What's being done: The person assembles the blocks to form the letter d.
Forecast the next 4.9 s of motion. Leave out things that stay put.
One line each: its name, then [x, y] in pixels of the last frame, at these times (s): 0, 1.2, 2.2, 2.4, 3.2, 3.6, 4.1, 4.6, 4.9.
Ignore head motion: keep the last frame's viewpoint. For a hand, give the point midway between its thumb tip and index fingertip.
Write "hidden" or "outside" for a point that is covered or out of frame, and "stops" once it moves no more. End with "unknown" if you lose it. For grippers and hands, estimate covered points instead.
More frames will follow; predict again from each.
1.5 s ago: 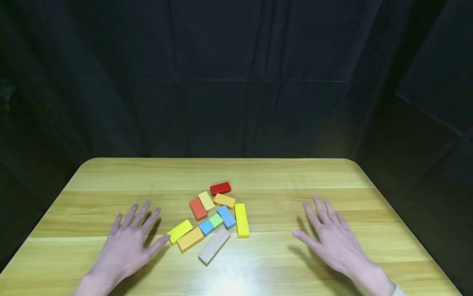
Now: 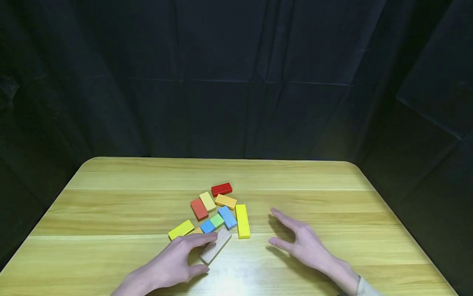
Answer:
long natural wood block: [216, 247] [220, 251] [230, 257] [236, 259] [265, 263] [277, 265] [283, 263] stops
long yellow block: [242, 221] [242, 221] [249, 221] [253, 221] [272, 221] [281, 222] [283, 222] [279, 221] [278, 222]
left hand: [223, 246] [229, 246] [238, 251] [243, 253] [270, 256] [282, 260] [288, 258] stops
right hand: [278, 220] [252, 216] [258, 218] [261, 217] [280, 218] [289, 218] [291, 218] [287, 217] [286, 219]

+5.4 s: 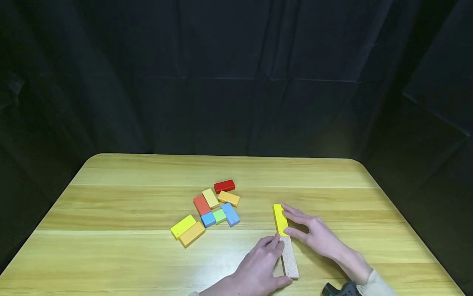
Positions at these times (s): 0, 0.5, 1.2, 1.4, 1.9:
left hand: [294, 254] [294, 253] [294, 253] [294, 254] [286, 242]
right hand: [289, 217] [289, 220] [290, 230] stops

